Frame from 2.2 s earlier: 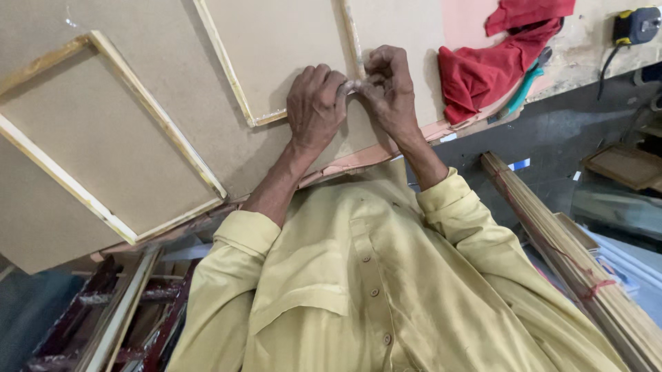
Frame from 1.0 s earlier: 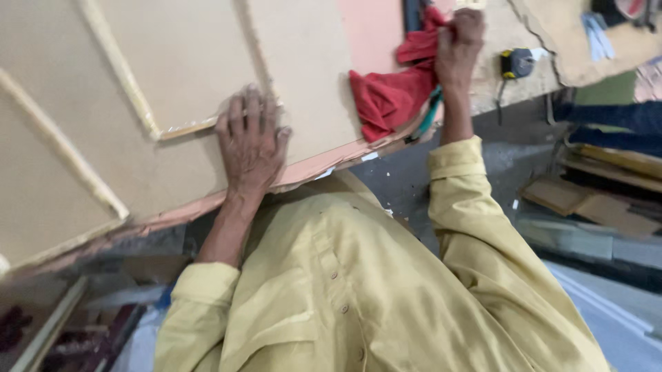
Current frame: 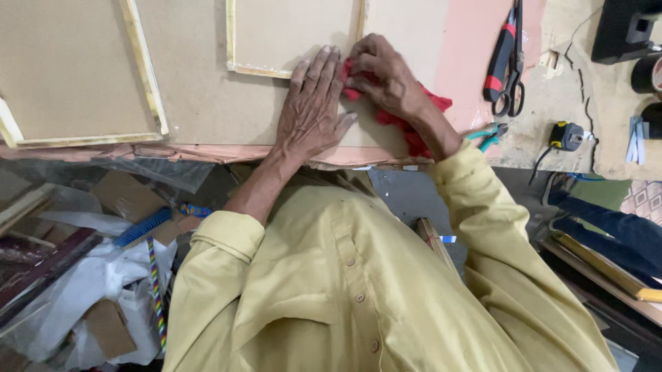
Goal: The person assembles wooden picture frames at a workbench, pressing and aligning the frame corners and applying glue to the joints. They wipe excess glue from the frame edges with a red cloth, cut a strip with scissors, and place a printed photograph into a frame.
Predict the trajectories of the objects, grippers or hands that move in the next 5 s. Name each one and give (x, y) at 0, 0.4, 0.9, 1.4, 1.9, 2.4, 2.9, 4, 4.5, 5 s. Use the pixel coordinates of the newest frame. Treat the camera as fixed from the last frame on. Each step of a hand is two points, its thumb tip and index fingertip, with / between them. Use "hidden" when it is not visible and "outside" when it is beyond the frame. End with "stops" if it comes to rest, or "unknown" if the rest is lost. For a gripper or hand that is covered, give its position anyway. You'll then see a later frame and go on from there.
wooden frame with photo of suited man and boy: (295, 26) (300, 16) (301, 11) outside outside (307, 3) outside outside outside (351, 71)
red cloth: (403, 109) (395, 106) (398, 104) (385, 98) (373, 111) (374, 102) (371, 118) (429, 1) stops
large black metal scissors: (514, 67) (514, 67) (514, 67) (514, 67) (514, 67) (514, 67) (514, 67) (514, 67) (507, 83) (540, 71)
left hand: (356, 119)/(339, 64) (310, 142)/(295, 65) (300, 135)/(274, 53) (279, 131)/(253, 50) (257, 106)/(263, 0) (259, 107)/(266, 4) (248, 113)/(259, 4) (305, 112)/(319, 62) (295, 86)/(301, 77) (322, 120)/(296, 118)
right hand: (354, 85)/(361, 73) (338, 91)/(339, 84) (319, 87)/(319, 82) (298, 73)/(302, 73) (278, 72)/(285, 68) (270, 79)/(283, 78) (318, 89)/(326, 86) (362, 13)/outside (496, 96)/(510, 82) (513, 87)/(518, 98)

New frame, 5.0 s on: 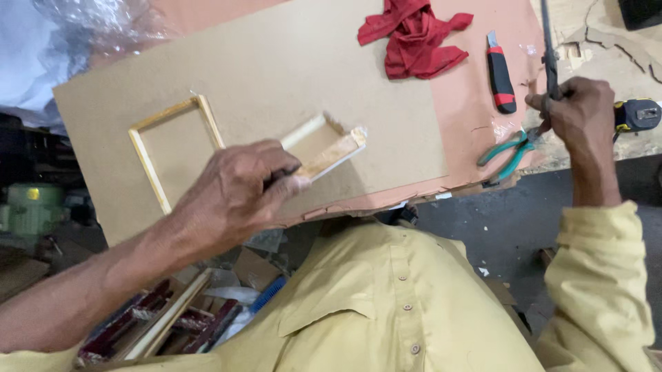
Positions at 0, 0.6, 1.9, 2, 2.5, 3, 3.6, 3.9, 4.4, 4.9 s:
wooden frame with photo of suited man and boy: (316, 150) (307, 227) (289, 246) (288, 247) (300, 247) (280, 228) (332, 203) (332, 200) (338, 196) (340, 197)
large black metal scissors: (550, 72) (451, 258) (384, 257) (387, 259) (488, 246) (463, 220) (461, 230) (442, 243) (425, 204) (420, 201)
left hand: (303, 182)/(293, 184) (321, 249)/(339, 176) (342, 219)/(344, 214) (347, 221)/(347, 216) (358, 274)/(362, 214) (342, 237)/(335, 200) (287, 247)/(302, 229) (374, 201)/(409, 137) (391, 161)/(391, 161) (404, 150)/(412, 151)
right hand: (526, 96)/(541, 103) (425, 312)/(472, 271) (360, 303)/(407, 271) (362, 301)/(408, 283) (441, 288)/(474, 294) (435, 267)/(460, 267) (432, 270)/(465, 269) (411, 286)/(464, 275) (401, 250)/(453, 234) (410, 236)/(445, 237)

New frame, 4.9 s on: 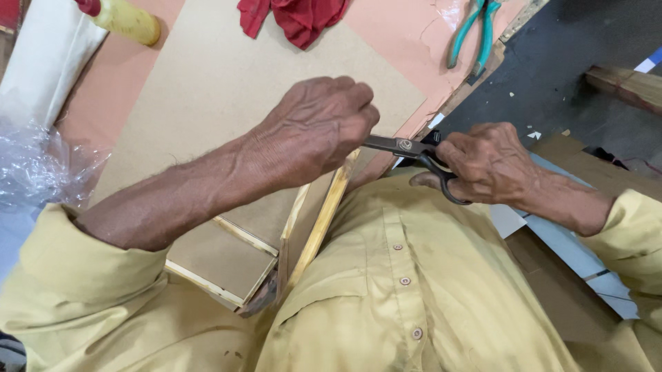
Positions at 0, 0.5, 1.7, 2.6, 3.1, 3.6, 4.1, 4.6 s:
wooden frame with photo of suited man and boy: (319, 212) (306, 221) (322, 213) (287, 217) (291, 124) (284, 164) (272, 238) (277, 240)
large black metal scissors: (405, 147) (507, 107) outside (473, 163) (448, 173) (438, 196) (405, 201) (387, 188)
left hand: (347, 123)/(355, 118) (338, 157)/(346, 137) (374, 212)/(364, 192) (267, 211)/(261, 153) (318, 152)/(322, 151) (324, 169)/(327, 163) (321, 185)/(318, 185) (324, 190)/(318, 185)
right hand: (418, 187)/(454, 163) (548, 189)/(579, 90) (571, 83)/(658, 15) (465, 216)/(492, 191) (443, 239)/(481, 192) (427, 261)/(459, 196) (401, 264)/(448, 210) (389, 235)/(426, 205)

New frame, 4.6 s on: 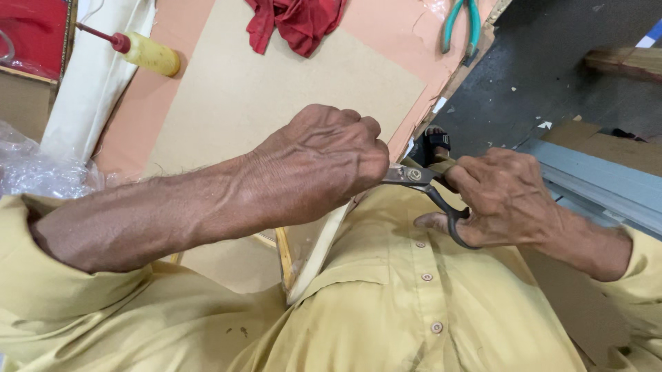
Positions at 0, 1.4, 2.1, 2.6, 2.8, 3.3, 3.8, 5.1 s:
wooden frame with photo of suited man and boy: (316, 232) (296, 219) (318, 192) (318, 131) (342, 182) (347, 204) (338, 200) (338, 186)
large black metal scissors: (416, 176) (437, 180) (502, 55) (557, 53) (539, 67) (494, 157) (493, 198) (432, 149)
left hand: (357, 177)/(350, 173) (358, 207)/(361, 196) (372, 163)/(336, 146) (319, 162)/(311, 146) (330, 235)/(337, 210) (393, 194)/(398, 99) (395, 169)/(411, 154) (391, 114)/(395, 113)
right hand: (425, 222)/(459, 188) (495, 239)/(521, 159) (514, 138)/(594, 105) (539, 125)/(587, 124) (521, 132)/(544, 137) (486, 224)/(530, 178) (476, 258)/(527, 217) (435, 181)/(464, 169)

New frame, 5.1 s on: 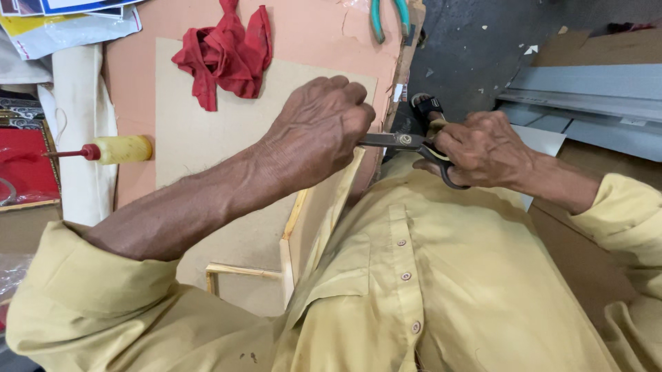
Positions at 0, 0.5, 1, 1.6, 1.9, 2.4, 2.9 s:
wooden frame with photo of suited man and boy: (321, 217) (312, 230) (318, 228) (302, 214) (289, 199) (306, 188) (305, 185)
large black metal scissors: (405, 142) (537, 142) (492, 168) (471, 173) (489, 72) (343, 28) (310, 2)
left hand: (347, 129)/(350, 127) (356, 168)/(366, 146) (392, 186)/(392, 182) (380, 158)/(382, 145) (266, 148)/(265, 94) (315, 228)/(298, 203) (323, 219)/(298, 213)
right hand: (422, 169)/(448, 147) (574, 220)/(598, 135) (540, 226)/(573, 150) (549, 183)/(543, 153) (507, 139)/(563, 106) (347, 54)/(368, 35) (312, 125)/(299, 114)

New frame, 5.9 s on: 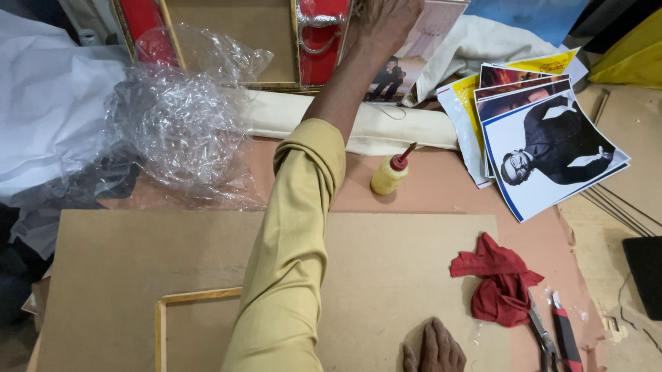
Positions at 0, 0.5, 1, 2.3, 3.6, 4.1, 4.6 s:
wooden frame with photo of man holding baby: (233, 36) (233, 36) (258, 60) outside outside outside outside
right hand: (407, 340)/(432, 322) (415, 339)/(440, 321) (412, 335)/(436, 318) outside outside outside outside

